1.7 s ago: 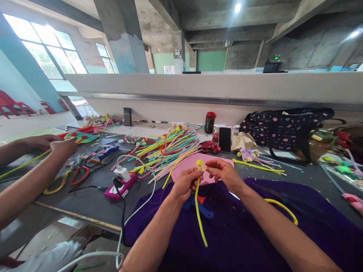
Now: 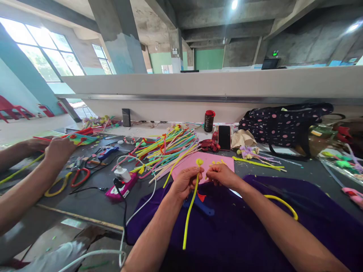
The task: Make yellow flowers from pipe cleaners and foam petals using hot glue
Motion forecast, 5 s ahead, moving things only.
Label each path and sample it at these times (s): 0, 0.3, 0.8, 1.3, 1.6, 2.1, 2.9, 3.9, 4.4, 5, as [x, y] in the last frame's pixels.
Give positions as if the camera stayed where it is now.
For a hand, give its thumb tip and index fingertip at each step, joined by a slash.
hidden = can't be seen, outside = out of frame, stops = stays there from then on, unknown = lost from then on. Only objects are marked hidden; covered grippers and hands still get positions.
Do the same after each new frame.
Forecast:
yellow pipe cleaner flower with stem: [191, 202] [194, 199] [192, 196] [184, 194] [181, 192] [191, 199] [197, 197] stops
blue hot glue gun: [201, 205] [201, 205] [201, 205] [193, 193] [207, 167] [218, 165] [214, 175] [210, 174] stops
small yellow petal piece: [207, 178] [209, 174] [208, 183] [215, 198] [220, 209] stops
left hand: [201, 169]/[203, 171] [202, 169]/[202, 172] [201, 169]/[200, 172] [190, 164]/[191, 167] [182, 161]/[184, 164] [191, 165]/[193, 169] [194, 166]/[198, 168] stops
right hand: [207, 174]/[209, 178] [210, 172]/[211, 176] [211, 176]/[211, 182] [199, 204]/[203, 196] [211, 171]/[206, 175] [224, 168]/[211, 167] [219, 182]/[209, 180] [217, 182]/[209, 181] [217, 183]/[210, 186] [218, 183]/[211, 186]

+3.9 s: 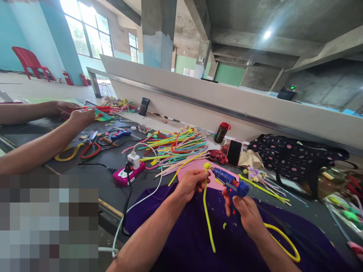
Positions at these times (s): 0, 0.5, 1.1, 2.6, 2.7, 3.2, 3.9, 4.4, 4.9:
yellow pipe cleaner flower with stem: [205, 206] [205, 205] [205, 205] [193, 194] [193, 194] [200, 199] [205, 213] [205, 210] [205, 210]
blue hot glue gun: [231, 185] [229, 186] [230, 186] [215, 190] [208, 191] [208, 201] [208, 201] hidden hidden
small yellow petal piece: [225, 225] [225, 225] [225, 225] [225, 225] [225, 225] [225, 225] [227, 190] [215, 176] [220, 175]
left hand: [209, 173]/[211, 176] [209, 173]/[209, 178] [209, 172]/[210, 176] [200, 165]/[201, 166] [200, 165]/[201, 165] [209, 172]/[210, 173] [217, 179]/[215, 186] [214, 177]/[213, 184] [213, 176]/[212, 183]
right hand: [234, 195]/[221, 192] [232, 196]/[221, 197] [233, 197]/[223, 197] [216, 200]/[218, 189] [209, 201]/[212, 190] [229, 210]/[226, 212] [231, 192]/[229, 195] [219, 181]/[216, 182] [223, 172]/[219, 176]

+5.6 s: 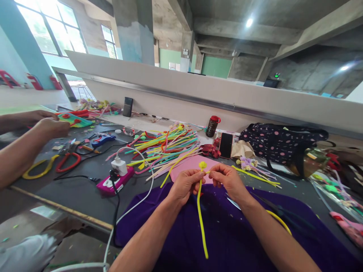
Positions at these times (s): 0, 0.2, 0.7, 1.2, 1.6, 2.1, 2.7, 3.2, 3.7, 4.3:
yellow pipe cleaner flower with stem: [199, 208] [200, 209] [199, 211] [199, 209] [199, 209] [201, 211] [199, 212] [199, 207] [197, 211] [192, 214]

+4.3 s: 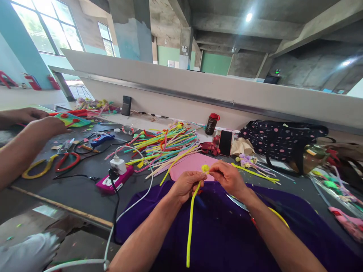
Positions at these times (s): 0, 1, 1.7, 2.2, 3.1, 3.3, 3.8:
yellow pipe cleaner flower with stem: [191, 211] [179, 212] [178, 212] [178, 214] [174, 205] stops
left hand: [205, 176]/[206, 180] [208, 185]/[209, 191] [209, 186]/[210, 192] [209, 187]/[210, 193] [205, 177]/[208, 182] [204, 174]/[207, 179] [206, 178]/[206, 187]
right hand: [211, 173]/[210, 174] [214, 177]/[212, 180] [214, 179]/[212, 182] [214, 180]/[213, 183] [223, 164]/[215, 160] [212, 175]/[207, 161] [211, 186]/[205, 167]

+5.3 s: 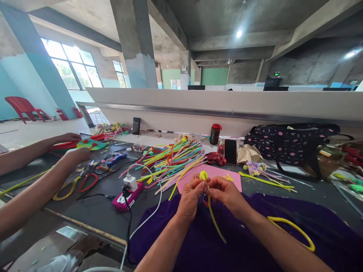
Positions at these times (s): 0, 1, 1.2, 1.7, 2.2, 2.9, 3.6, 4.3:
yellow pipe cleaner flower with stem: [210, 209] [221, 207] [221, 206] [221, 205] [218, 207] [208, 207] [211, 215] [215, 215]
scissors with red and yellow handles: [271, 225] [271, 225] [271, 225] [271, 225] [271, 225] [271, 225] [273, 226] [285, 208]
right hand: [208, 191]/[209, 190] [208, 193]/[209, 197] [208, 193]/[209, 197] [209, 190]/[210, 195] [207, 194]/[210, 203] [216, 185]/[214, 181] [286, 238]/[272, 218] [284, 219]/[278, 192]

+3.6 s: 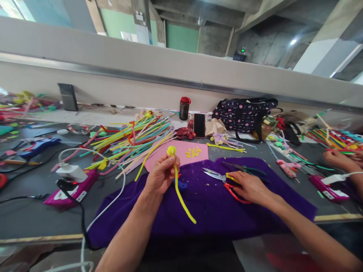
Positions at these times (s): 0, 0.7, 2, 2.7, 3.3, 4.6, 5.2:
yellow pipe cleaner flower with stem: [177, 188] [181, 187] [185, 178] stops
scissors with red and yellow handles: [228, 181] [237, 167] [189, 174] stops
left hand: [176, 160]/[175, 162] [176, 161]/[176, 163] [183, 162]/[182, 161] [180, 161]/[180, 161] stops
right hand: [236, 187]/[228, 176] [236, 175]/[233, 156] [187, 181]/[190, 161] stops

